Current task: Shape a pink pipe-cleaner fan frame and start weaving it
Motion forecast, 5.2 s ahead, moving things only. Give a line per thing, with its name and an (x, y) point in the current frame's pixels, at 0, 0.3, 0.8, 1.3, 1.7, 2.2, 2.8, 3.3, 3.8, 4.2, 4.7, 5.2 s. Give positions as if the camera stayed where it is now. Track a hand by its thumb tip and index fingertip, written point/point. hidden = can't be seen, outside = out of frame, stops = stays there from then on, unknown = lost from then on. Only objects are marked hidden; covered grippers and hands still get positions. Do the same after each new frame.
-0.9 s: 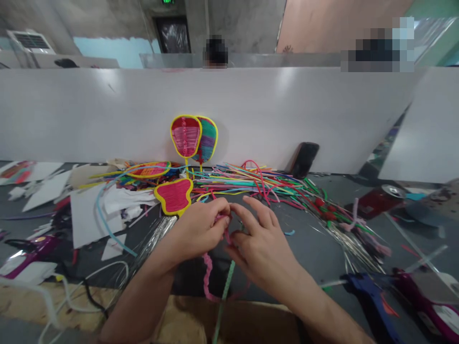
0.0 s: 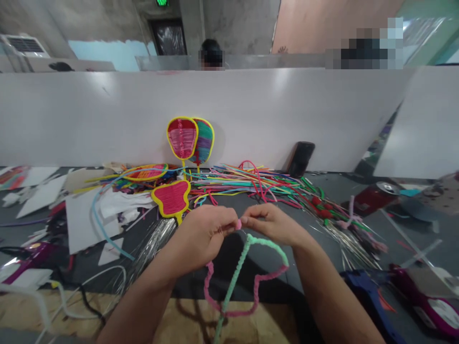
pink and green pipe-cleaner fan frame: (236, 273) (235, 275) (229, 272) (230, 268) (233, 273) (233, 275) (225, 274) (226, 273) (224, 273) (226, 270) stops
left hand: (228, 224)/(236, 234) (230, 228)/(236, 236) (226, 222)/(227, 227) (223, 219)/(227, 225) (228, 225)/(236, 235) (239, 235)/(235, 238) (221, 225)/(228, 230) (225, 228)/(225, 233) (215, 222)/(220, 227) (220, 224)/(224, 230) (223, 227)/(232, 235) (225, 224)/(227, 230)
right hand: (240, 219)/(244, 230) (230, 242)/(228, 252) (227, 254)/(234, 243) (247, 225)/(241, 226) (240, 225)/(241, 234) (236, 238)/(242, 245) (235, 235)/(235, 247) (239, 212)/(235, 217) (222, 249)/(221, 247) (250, 222)/(245, 225) (230, 243)/(234, 251) (243, 204)/(238, 207)

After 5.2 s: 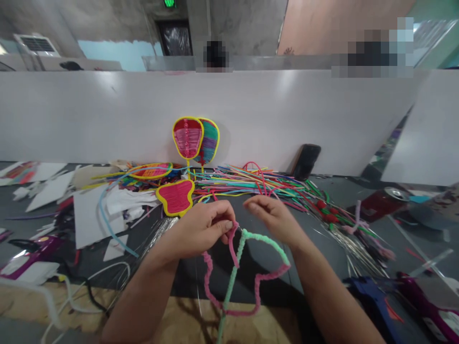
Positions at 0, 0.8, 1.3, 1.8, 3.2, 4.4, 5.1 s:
left hand: (231, 224)/(232, 230) (228, 227)/(236, 233) (232, 225)/(240, 230) (235, 219)/(235, 225) (231, 225)/(241, 233) (231, 222)/(233, 224) (235, 231)/(239, 235)
right hand: (249, 205)/(243, 208) (261, 217)/(260, 220) (234, 241)/(234, 255) (268, 204)/(262, 206) (239, 235)/(239, 244) (242, 240)/(235, 242) (245, 214)/(248, 222)

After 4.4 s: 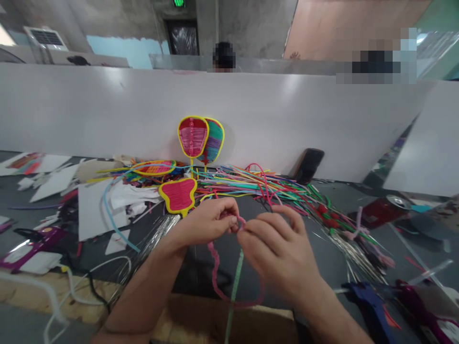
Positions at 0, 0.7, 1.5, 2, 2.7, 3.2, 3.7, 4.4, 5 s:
pink and green pipe-cleaner fan frame: (238, 269) (243, 270) (238, 267) (233, 268) (232, 268) (233, 267) (239, 266) (251, 257) (249, 261)
left hand: (234, 221)/(237, 223) (239, 230)/(243, 234) (237, 223)/(241, 231) (236, 228)/(237, 234) (234, 222)/(235, 227) (236, 225)/(238, 230) (243, 224)/(244, 232) (236, 219)/(239, 217) (238, 206)/(238, 209)
right hand: (246, 239)/(239, 241) (249, 214)/(251, 222) (243, 231)/(242, 236) (230, 242)/(228, 246) (235, 237)/(228, 240) (253, 219)/(251, 221) (248, 230)/(247, 234) (268, 203)/(269, 209) (258, 209)/(260, 210)

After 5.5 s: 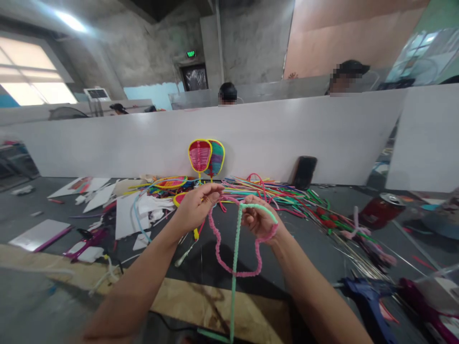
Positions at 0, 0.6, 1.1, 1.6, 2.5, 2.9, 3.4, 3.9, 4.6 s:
pink and green pipe-cleaner fan frame: (237, 240) (236, 247) (243, 227) (227, 212) (233, 211) (225, 204) (238, 211) stops
left hand: (222, 193)/(226, 190) (229, 203)/(229, 209) (232, 253)/(235, 245) (231, 243)/(227, 241) (235, 234)/(233, 234) (230, 227)/(229, 225) (242, 228)/(241, 228) (244, 234)/(242, 229) (243, 233)/(241, 231)
right hand: (245, 203)/(248, 202) (240, 202)/(244, 206) (252, 194)/(255, 200) (256, 192)/(249, 197) (248, 201)/(246, 205) (235, 220)/(233, 218) (244, 229)/(244, 227) (245, 229)/(246, 227) (247, 232)/(241, 231)

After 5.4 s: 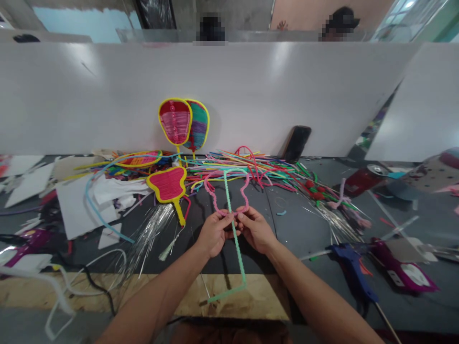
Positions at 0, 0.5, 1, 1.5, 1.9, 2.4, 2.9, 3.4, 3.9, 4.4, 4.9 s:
left hand: (237, 215)/(234, 215) (236, 213)/(234, 209) (235, 213)/(233, 211) (234, 211)/(231, 211) (234, 211)/(231, 211) (233, 210)/(231, 207) (230, 209)/(226, 210) (230, 210)/(228, 206) (234, 214)/(230, 211) (233, 213)/(229, 211) (239, 223)/(235, 212)

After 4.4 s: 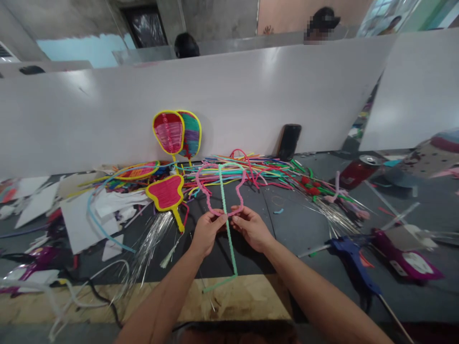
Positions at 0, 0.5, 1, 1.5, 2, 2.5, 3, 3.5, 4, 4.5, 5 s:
pink and green pipe-cleaner fan frame: (223, 194) (229, 194) (229, 193) (232, 192) (234, 191) (235, 188) (235, 196) (231, 198) (228, 198) stops
left hand: (229, 215)/(225, 214) (235, 225)/(231, 215) (234, 224)/(229, 213) (236, 225)/(232, 210) (235, 224)/(231, 210) (239, 228)/(237, 226) (235, 221)/(234, 222) (234, 221)/(233, 224) (230, 217)/(227, 215) (229, 217)/(228, 218) (227, 218)/(227, 221)
right hand: (233, 218)/(233, 209) (233, 218)/(235, 216) (235, 216)/(235, 212) (233, 219)/(232, 216) (234, 216)/(232, 215) (235, 214)/(234, 216) (235, 216)/(235, 213) (234, 216)/(235, 216) (234, 217)/(234, 218) (234, 218)/(232, 218) (232, 220)/(231, 221)

